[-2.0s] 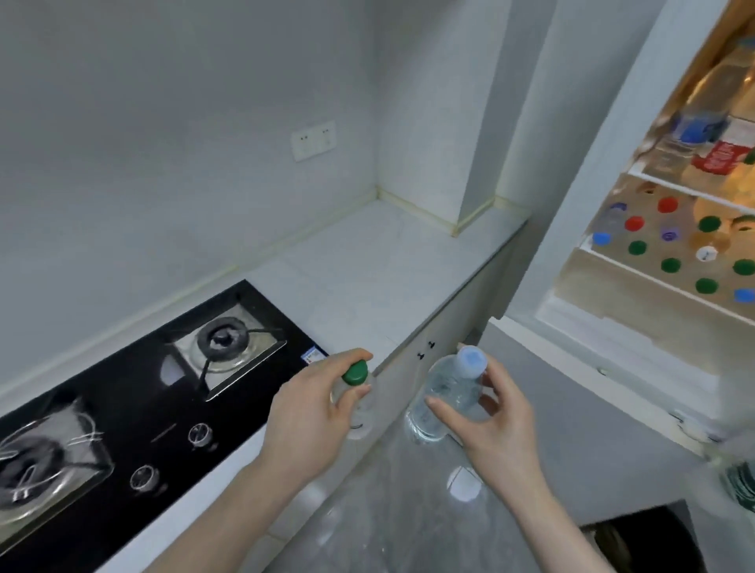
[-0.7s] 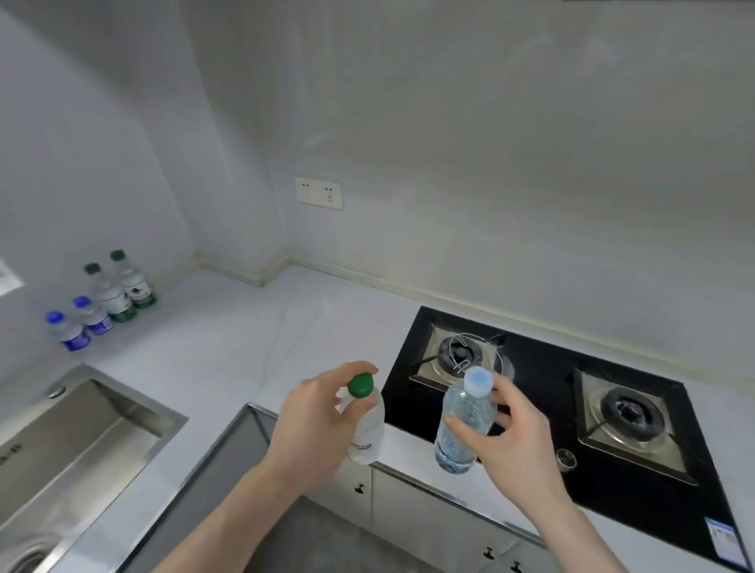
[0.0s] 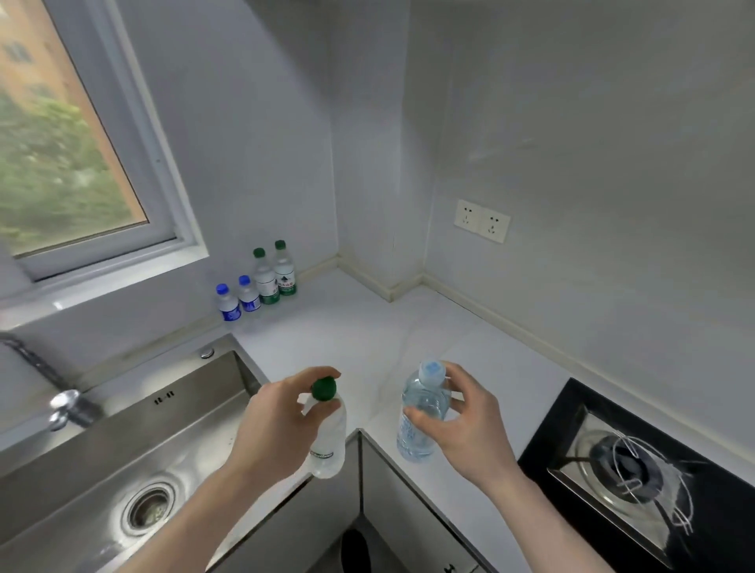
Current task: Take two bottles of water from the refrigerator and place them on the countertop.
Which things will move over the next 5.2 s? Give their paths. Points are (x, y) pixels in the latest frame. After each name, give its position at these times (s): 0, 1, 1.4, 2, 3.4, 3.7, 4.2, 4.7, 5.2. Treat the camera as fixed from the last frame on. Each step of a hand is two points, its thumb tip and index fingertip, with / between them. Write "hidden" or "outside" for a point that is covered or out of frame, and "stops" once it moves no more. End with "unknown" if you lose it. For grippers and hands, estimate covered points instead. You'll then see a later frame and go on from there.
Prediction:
clear bottle with green cap: (327, 431) (312, 295) (311, 287) (309, 267) (303, 260) stops
light blue water bottle: (423, 411) (363, 285) (349, 276) (345, 270) (318, 256) stops
left hand: (332, 398)/(337, 372) (319, 268)/(317, 258) (312, 263)/(313, 255) (307, 246)/(308, 241) (298, 236)/(295, 236) (288, 236)/(293, 232) (282, 263)/(284, 254) (311, 292)/(314, 281) (337, 338)/(348, 322)
right hand: (407, 409)/(419, 376) (350, 279)/(357, 261) (339, 271)/(345, 255) (334, 263)/(341, 252) (314, 241)/(314, 236) (318, 245)/(316, 230) (315, 266)/(315, 245) (348, 296)/(348, 276) (379, 356)/(387, 328)

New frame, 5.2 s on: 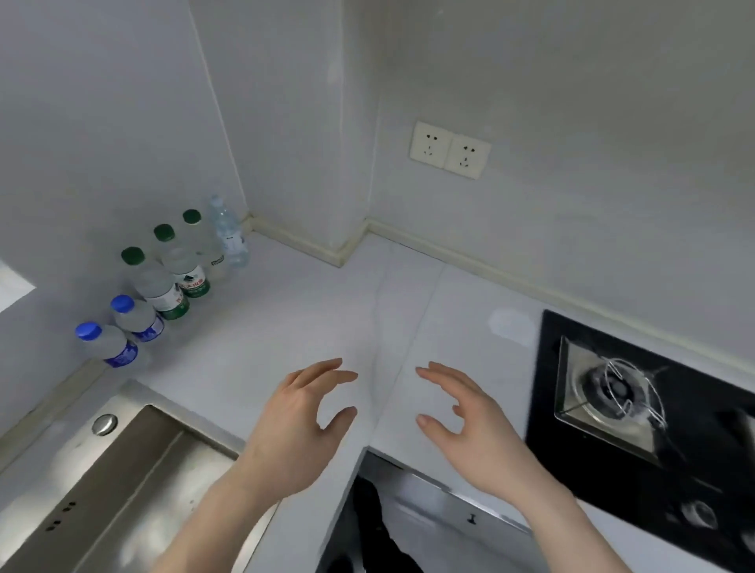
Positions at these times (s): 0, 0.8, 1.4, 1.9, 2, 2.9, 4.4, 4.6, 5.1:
left hand: (351, 405)/(356, 372) outside outside unknown
right hand: (420, 414)/(416, 368) outside unknown

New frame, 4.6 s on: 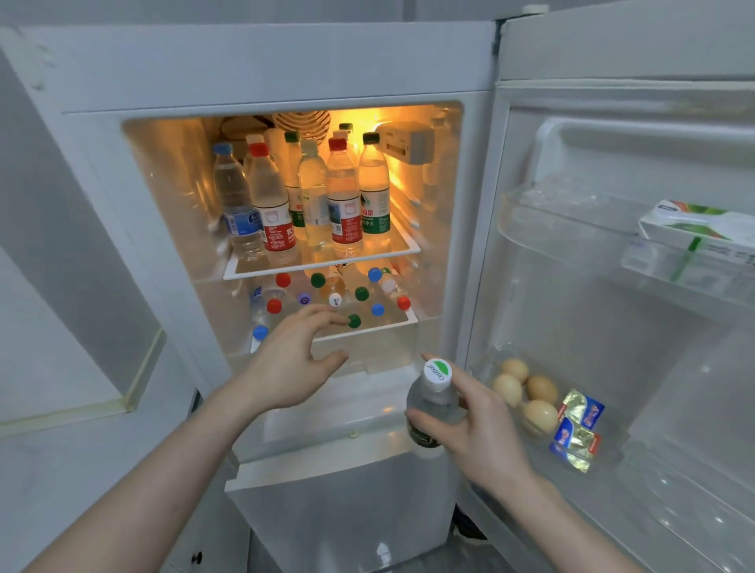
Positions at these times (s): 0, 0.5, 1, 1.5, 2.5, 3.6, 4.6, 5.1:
white-capped bottle with dark green label: (431, 409) (376, 331) (365, 331) (387, 344) outside hidden hidden hidden
red-capped bottle with red and white label: (271, 206) (271, 206) (272, 210) (276, 218) outside hidden hidden hidden
left hand: (346, 351)/(347, 320) (291, 202)/(272, 171) (275, 156)/(253, 139) (275, 183)/(264, 164) outside unknown
right hand: (410, 413)/(422, 358) (356, 322)/(378, 287) (346, 316)/(369, 287) (370, 330)/(383, 287) outside unknown

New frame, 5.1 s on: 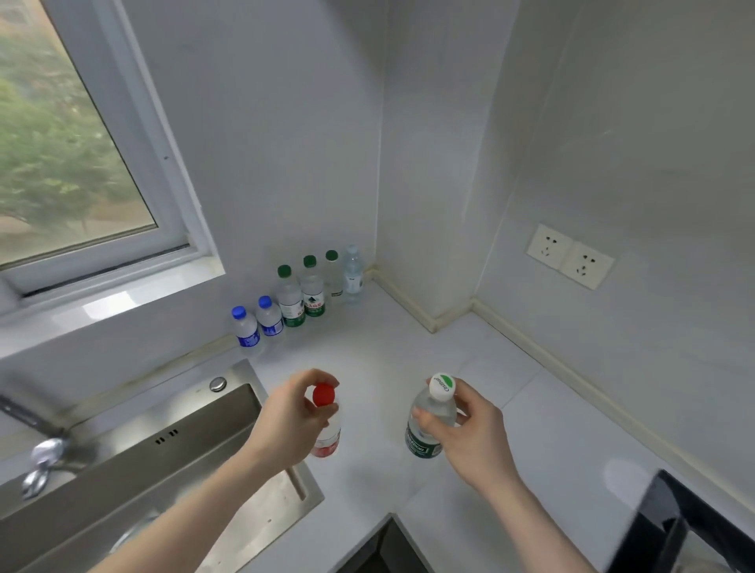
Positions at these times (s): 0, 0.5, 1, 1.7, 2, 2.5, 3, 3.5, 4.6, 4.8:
white-capped bottle with dark green label: (429, 419) (403, 360) (392, 308) (378, 276) (375, 272) stops
red-capped bottle with red and white label: (326, 423) (296, 373) (294, 333) (282, 320) (278, 319) (273, 320) (265, 324) (261, 329) (247, 332) (247, 332)
left hand: (332, 405)/(336, 386) (299, 355)/(298, 342) (288, 327)/(291, 316) (275, 322)/(276, 314) (269, 321)/(271, 312) (265, 317)/(268, 308) (255, 317)/(263, 308) (251, 317)/(257, 305) (297, 381)/(305, 356) (338, 454)/(358, 429)
right hand: (415, 413)/(425, 388) (386, 337)/(396, 331) (383, 280)/(393, 286) (370, 247)/(376, 248) (363, 244)/(370, 244) (360, 267)/(366, 264) (343, 396)/(345, 369) (366, 437)/(359, 387) (357, 458)/(370, 406) (384, 493)/(406, 434)

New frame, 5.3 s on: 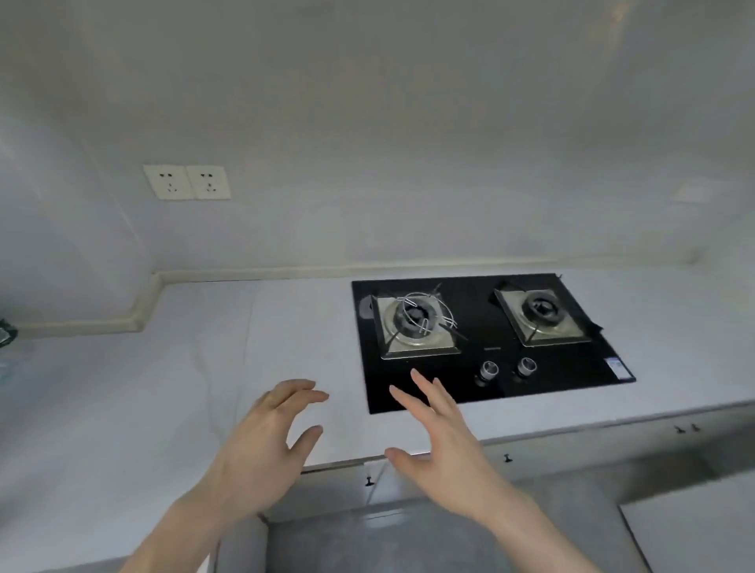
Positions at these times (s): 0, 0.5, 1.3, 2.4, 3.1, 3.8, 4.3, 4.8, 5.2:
left hand: (317, 422)/(330, 394) (638, 461)/(656, 431) outside outside outside outside outside outside outside
right hand: (387, 446)/(389, 383) (709, 526)/(738, 456) outside outside outside outside outside outside outside

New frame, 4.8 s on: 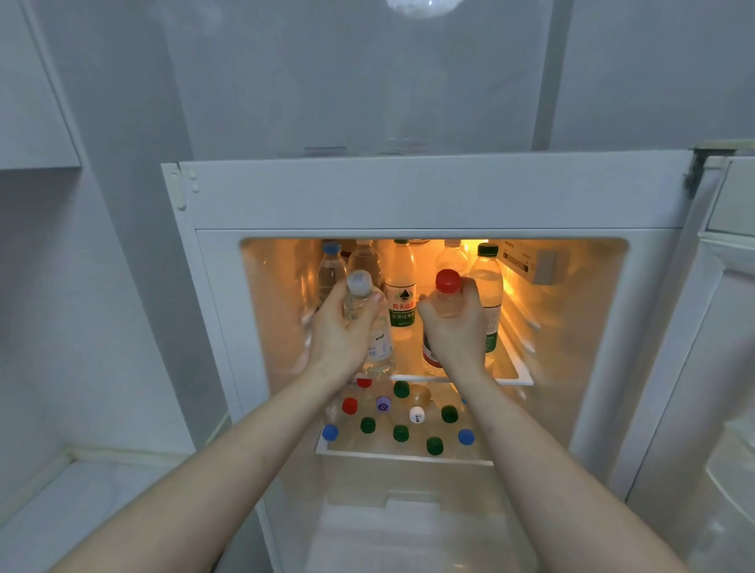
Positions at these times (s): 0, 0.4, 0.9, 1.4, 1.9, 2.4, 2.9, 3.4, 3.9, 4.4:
light blue water bottle: (369, 326) (241, 435) outside hidden hidden hidden hidden hidden hidden hidden
red-capped bottle with red picture label: (442, 325) (362, 399) outside hidden hidden hidden hidden hidden hidden hidden
left hand: (378, 293)/(376, 284) (249, 393)/(251, 372) outside unknown
right hand: (420, 298)/(435, 287) (344, 360)/(350, 343) outside unknown

